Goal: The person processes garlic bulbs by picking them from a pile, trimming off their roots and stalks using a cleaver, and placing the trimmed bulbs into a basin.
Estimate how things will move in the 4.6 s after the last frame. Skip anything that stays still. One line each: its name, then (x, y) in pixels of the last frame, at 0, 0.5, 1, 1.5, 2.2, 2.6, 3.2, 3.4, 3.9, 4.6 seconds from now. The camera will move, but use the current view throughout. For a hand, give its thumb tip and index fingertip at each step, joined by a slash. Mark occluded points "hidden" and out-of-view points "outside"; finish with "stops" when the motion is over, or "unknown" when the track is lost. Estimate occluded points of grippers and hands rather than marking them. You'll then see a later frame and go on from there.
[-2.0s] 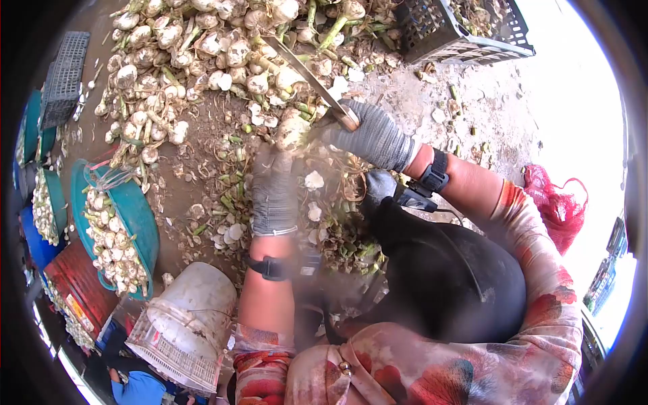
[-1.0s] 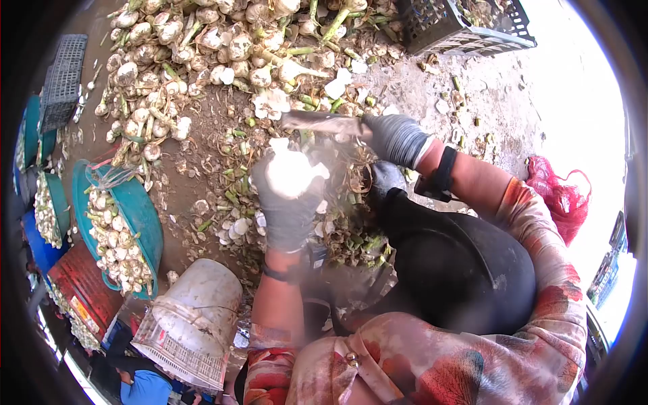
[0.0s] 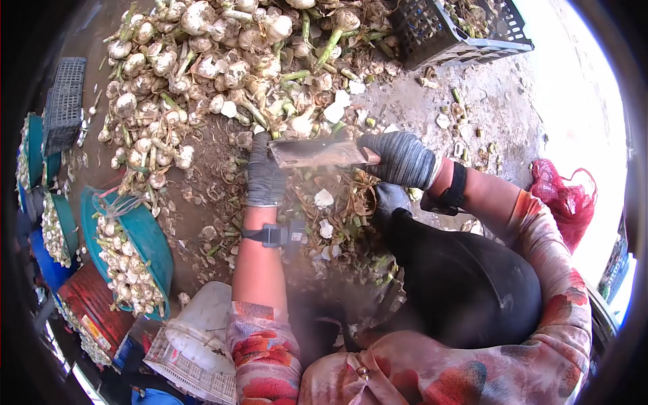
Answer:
cleaver with wooden handle: (314, 153) (331, 143) (294, 154) (316, 197) (360, 109) (344, 156) (327, 198) (358, 126) (316, 182) (408, 98)
garlic bulb: (266, 111) (316, 186) (297, 181) (305, 178) hidden hidden hidden hidden hidden hidden
garlic bulb: (302, 126) (302, 126) (302, 126) (302, 126) (302, 126) (311, 143) (325, 170) (311, 186) (308, 203) hidden
left hand: (284, 145)/(278, 136) (330, 183)/(320, 160) (318, 183)/(310, 155) (325, 195)/(299, 168) (268, 171)/(256, 141) (343, 162)/(339, 147) (343, 204)/(338, 186) (334, 197)/(307, 170) (277, 187)/(299, 181) (184, 226)/(175, 218)
right hand: (361, 163)/(363, 149) (333, 163)/(342, 153) (353, 173)/(348, 160) (369, 181)/(362, 171) (393, 137)/(400, 127) (383, 172)/(385, 161) (379, 177)/(375, 169) (392, 144)/(397, 136) (364, 183)/(359, 174) (419, 128)/(427, 125)

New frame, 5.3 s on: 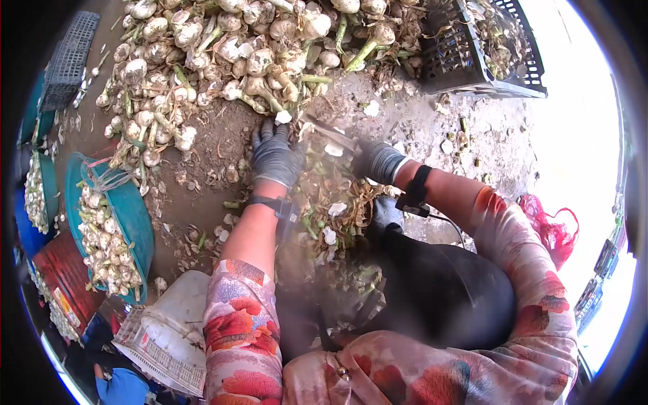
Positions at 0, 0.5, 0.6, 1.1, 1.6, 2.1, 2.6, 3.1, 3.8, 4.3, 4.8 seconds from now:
cleaver with wooden handle: (328, 133) (351, 154) (373, 114) (408, 0) (336, 71) (339, 135) (320, 184) (331, 114) (308, 249) (340, 129) (299, 228)
garlic bulb: hidden hidden hidden hidden (293, 104) (267, 170) (299, 245) (307, 188) (306, 215) (320, 239) (326, 227)
left hand: (302, 142)/(282, 122) (254, 122)/(236, 104) (251, 74)/(229, 62) outside (298, 121)/(283, 89) (286, 187)/(278, 160) (295, 237)/(295, 214) (330, 210)/(307, 175) (327, 231)/(322, 203) (352, 257)/(330, 220) (329, 213)/(324, 196)
right hand: (358, 163)/(360, 159) (382, 175)/(384, 161) (394, 148)/(400, 137) (390, 22)/(399, 10) (351, 96)/(350, 73) (363, 176)/(365, 155) (359, 205)/(362, 194) (337, 182)/(338, 188) (370, 222)/(357, 213) (369, 170)/(373, 160) (349, 237)/(338, 201)

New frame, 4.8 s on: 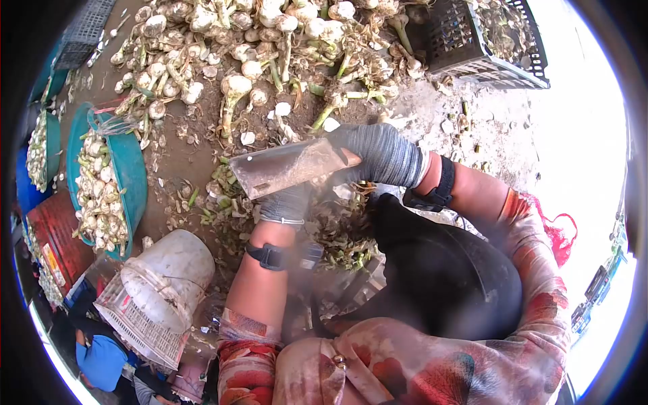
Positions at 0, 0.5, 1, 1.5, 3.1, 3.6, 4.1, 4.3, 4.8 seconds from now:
cleaver with wooden handle: (287, 167) (338, 111) (347, 107) (265, 148) (357, 87) (282, 163) (364, 88) (349, 86) (305, 133)
garlic bulb: (316, 179) (128, 207) hidden hidden hidden hidden hidden hidden hidden
garlic bulb: (236, 87) (236, 87) (235, 86) (271, 122) (303, 181) (313, 177) (100, 199) hidden hidden
garlic bulb: hidden hidden hidden hidden (270, 108) (270, 108) (270, 108) (270, 108) (284, 113)
left hand: (320, 164)/(317, 148) (110, 194)/(117, 186) (241, 97)/(210, 84) (283, 153)/(279, 127) (338, 204)/(299, 148) (317, 160)/(315, 146) (75, 203)/(83, 186) (129, 150)/(136, 138) (294, 123)/(284, 106)
right hand: (337, 181)/(330, 145) (370, 140)/(370, 134) (373, 134)/(380, 131) (329, 148)/(324, 131) (373, 124)/(384, 123) (337, 187)/(326, 146) (391, 122)/(395, 121) (378, 123)/(379, 118) (354, 146)/(356, 135)

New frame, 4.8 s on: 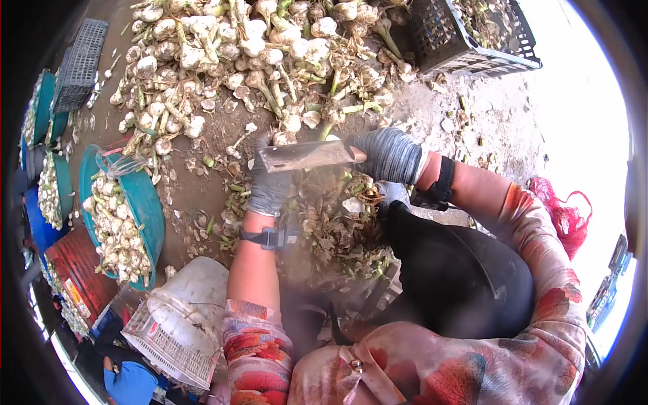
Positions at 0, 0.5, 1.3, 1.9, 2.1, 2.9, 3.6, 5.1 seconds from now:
cleaver with wooden handle: (306, 156) (305, 176) (350, 131) (326, 89) (306, 100) (326, 137) (336, 126) (343, 148)
garlic bulb: (283, 140) (298, 156) (306, 181) (337, 177) (334, 180) (179, 208) hidden hidden
garlic bulb: (292, 123) (292, 123) (292, 123) (292, 123) (292, 123) (292, 123) (292, 123) (296, 182)
left hand: (294, 148)/(283, 132) (313, 173)/(309, 159) (329, 185)/(307, 162) (343, 181)/(305, 142) (335, 174)/(332, 147) (155, 184)/(172, 180) (148, 164)/(156, 151) (305, 174)/(303, 166)
right hand: (355, 162)/(355, 151) (358, 174)/(349, 163) (382, 148)/(377, 137) (332, 157)/(331, 158) (328, 160)/(326, 146) (359, 167)/(362, 156) (365, 154)/(370, 149) (371, 169)/(374, 155)

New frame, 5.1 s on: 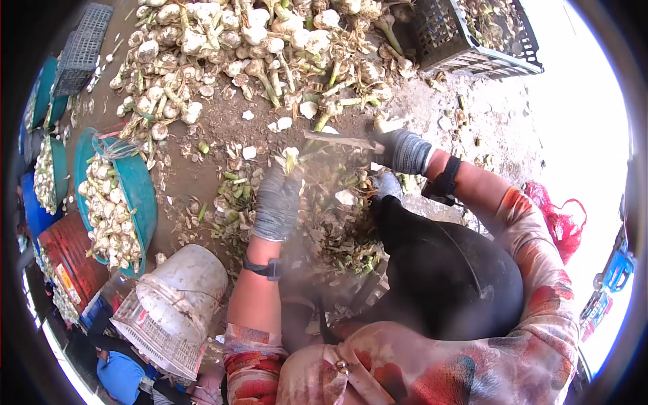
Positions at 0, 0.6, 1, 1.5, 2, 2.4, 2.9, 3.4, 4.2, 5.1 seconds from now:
cleaver with wooden handle: (338, 139) (302, 94) (293, 194) (382, 90) (356, 110) (303, 175) (345, 122) (303, 120) (332, 73) (369, 110)
garlic bulb: (290, 170) (288, 157) (292, 164) (94, 194) hidden hidden hidden hidden hidden hidden
garlic bulb with green stalk: (332, 106) (332, 106) (332, 106) (332, 106) (320, 127) (311, 144) (313, 164) (326, 163) (301, 148) (288, 178)
left hand: (298, 162)/(297, 154) (308, 161)/(295, 137) (310, 185)/(300, 162) (103, 192)/(110, 169) (342, 121)/(322, 107) (322, 173)/(317, 156) (340, 172)/(308, 143) (293, 152)/(314, 132) (324, 163)/(305, 132) (312, 190)/(279, 151)
right hand: (365, 161)/(370, 148) (322, 145)/(330, 147) (352, 177)/(341, 165) (405, 119)/(412, 111) (381, 134)/(388, 122) (367, 168)/(355, 153) (386, 135)/(386, 128) (335, 175)/(334, 146) (331, 135)/(331, 142) (400, 130)/(404, 123)

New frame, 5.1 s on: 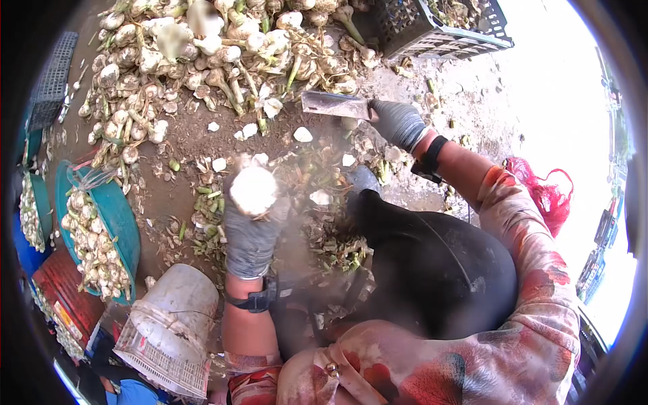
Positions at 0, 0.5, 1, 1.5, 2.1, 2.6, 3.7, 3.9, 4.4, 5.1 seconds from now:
cleaver with wooden handle: (334, 105) (332, 101) (284, 154) (304, 176) (272, 100) (308, 126) (275, 187) (298, 166) (283, 87) (301, 132)
garlic bulb: (349, 123) (349, 123) (319, 142) (289, 162) (296, 157) (266, 177) (270, 160) (264, 180) hidden hidden
left hand: (281, 197)/(242, 162) (212, 181)/(211, 164) (301, 156)/(294, 141) (309, 179)/(283, 152) (276, 173)/(264, 154) (268, 166)/(267, 157) (284, 186)/(278, 170) (294, 185)/(269, 161) (161, 198)/(159, 181) (274, 165)/(268, 153)
right hand: (368, 122)/(371, 114) (360, 127)/(361, 112) (329, 158)/(326, 146) (345, 157)/(339, 150) (300, 167)/(295, 146) (345, 146)/(346, 135) (333, 160)/(320, 154) (347, 155)/(342, 149) (320, 98)/(328, 89) (337, 144)/(344, 136)

